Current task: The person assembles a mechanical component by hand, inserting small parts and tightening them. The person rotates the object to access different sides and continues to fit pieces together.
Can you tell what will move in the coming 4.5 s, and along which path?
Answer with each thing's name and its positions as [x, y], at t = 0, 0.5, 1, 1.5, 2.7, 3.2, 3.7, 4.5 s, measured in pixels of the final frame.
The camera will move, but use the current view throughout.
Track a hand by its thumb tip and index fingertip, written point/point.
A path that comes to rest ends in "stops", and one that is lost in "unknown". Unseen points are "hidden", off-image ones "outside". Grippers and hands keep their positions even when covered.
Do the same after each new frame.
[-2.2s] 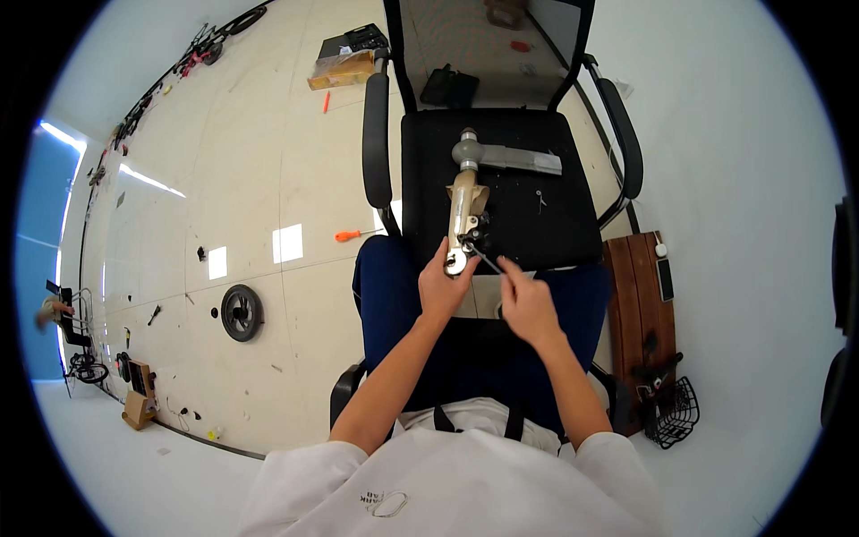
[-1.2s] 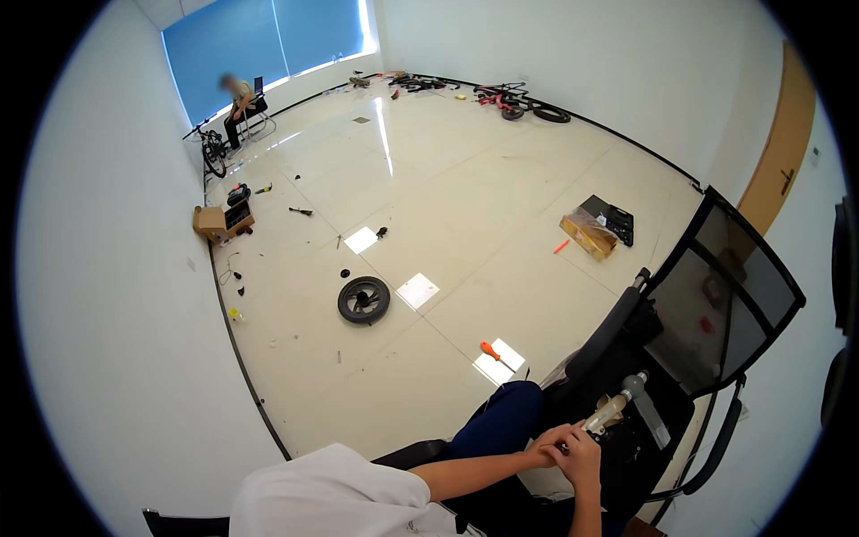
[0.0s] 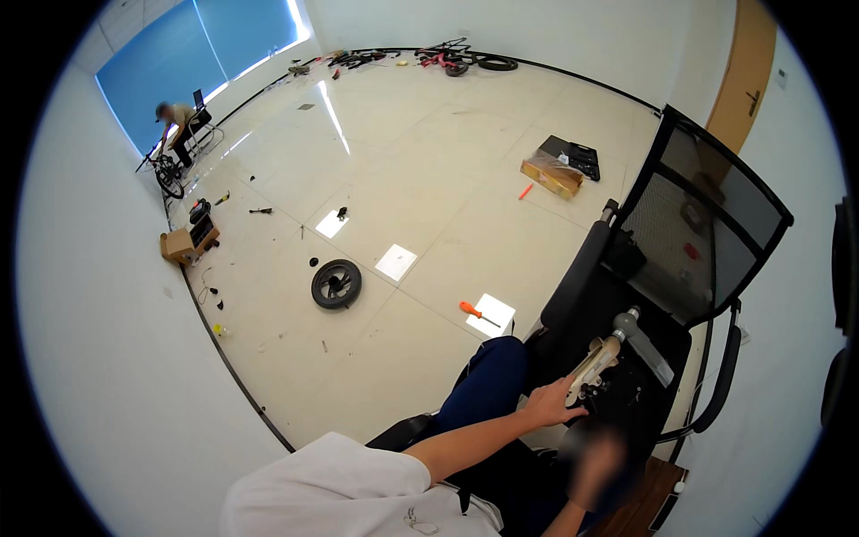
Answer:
beige bicycle fork with grey frame tube: [604, 354] [603, 354] [618, 340] [607, 366] [609, 352] [613, 356] [610, 357] [609, 346]
black hex key: hidden hidden hidden [601, 416] [586, 397] [598, 391] [594, 388] [587, 385]
left hand: [586, 410]/[573, 379] [579, 400]/[574, 373] [584, 407]/[571, 379] [584, 419]/[579, 381] [580, 404]/[570, 377] [587, 397]/[585, 371] [586, 398]/[580, 374] [573, 390]/[569, 374]
right hand: [605, 432]/[605, 436] [543, 417]/[558, 414] [592, 342]/[599, 342] [610, 421]/[612, 425] [584, 404]/[584, 411] [590, 389]/[595, 401] [586, 392]/[596, 403] [577, 390]/[591, 397]

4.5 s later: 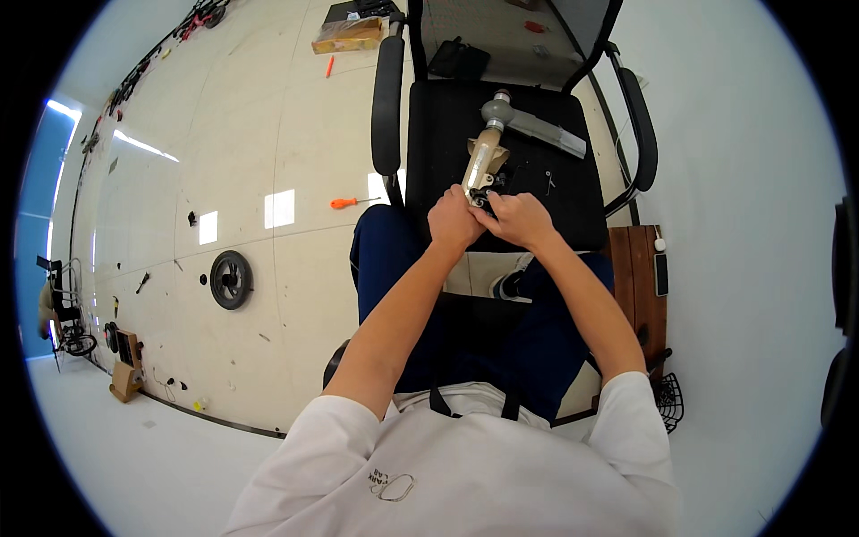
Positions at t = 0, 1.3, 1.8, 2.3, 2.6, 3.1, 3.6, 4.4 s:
beige bicycle fork with grey frame tube: [485, 149] [485, 154] [491, 149] [491, 159] [490, 158] [491, 157] [498, 160] [492, 154]
black hex key: [485, 200] [499, 172] [494, 191] [488, 213] [484, 228] [520, 191] [516, 186] [509, 178]
left hand: [478, 212]/[461, 200] [476, 223]/[462, 195] [479, 227]/[470, 208] [479, 239]/[479, 214] [478, 232]/[472, 202] [481, 230]/[470, 200] [480, 236]/[473, 226] [479, 230]/[469, 201]
right hand: [477, 212]/[498, 210] [514, 148]/[512, 149] [441, 179]/[434, 177] [453, 235]/[454, 229] [471, 263]/[472, 256] [549, 182]/[545, 181] [452, 214]/[451, 210] [529, 160]/[523, 154]

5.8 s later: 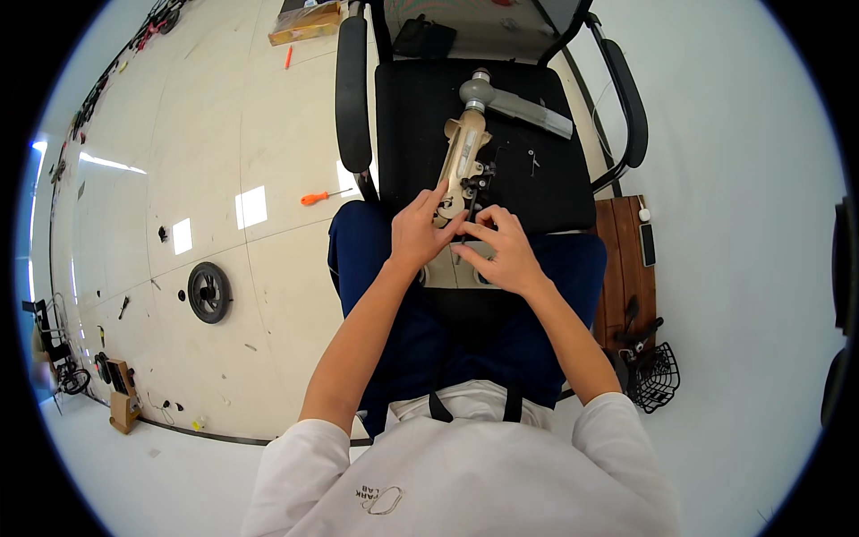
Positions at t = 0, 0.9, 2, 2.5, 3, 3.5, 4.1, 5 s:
beige bicycle fork with grey frame tube: [467, 138] [465, 136] [470, 137] [473, 135] [466, 144] [466, 148] [469, 149] [465, 155]
black hex key: [471, 212] hidden [453, 200] [499, 201] [482, 183] [495, 173] [433, 180] [472, 234]
left hand: [459, 217]/[447, 177] [449, 213]/[438, 185] [457, 210]/[436, 180] [467, 206]/[442, 180] [453, 208]/[428, 188] [454, 213]/[453, 214] [459, 207]/[467, 207] [444, 201]/[449, 211]
right hand: [462, 249]/[464, 234] [396, 206]/[400, 201] [419, 243]/[425, 235] [520, 223]/[516, 220] [508, 181]/[500, 181] [487, 172]/[482, 177] [454, 195]/[446, 187] [465, 263]/[461, 250]

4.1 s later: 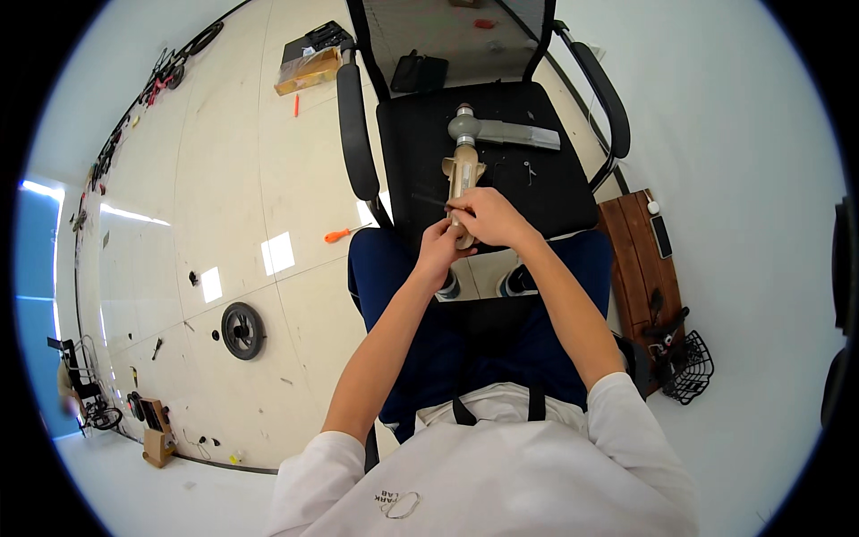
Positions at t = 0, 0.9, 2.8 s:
beige bicycle fork with grey frame tube: [464, 170] [461, 177] [469, 188]
black hex key: [435, 203] [475, 245] [504, 258]
left hand: [463, 224]/[471, 224] [449, 220]/[455, 229] [473, 235]/[474, 239]
right hand: [455, 213]/[448, 208] [472, 272]/[467, 261] [514, 289]/[512, 278]

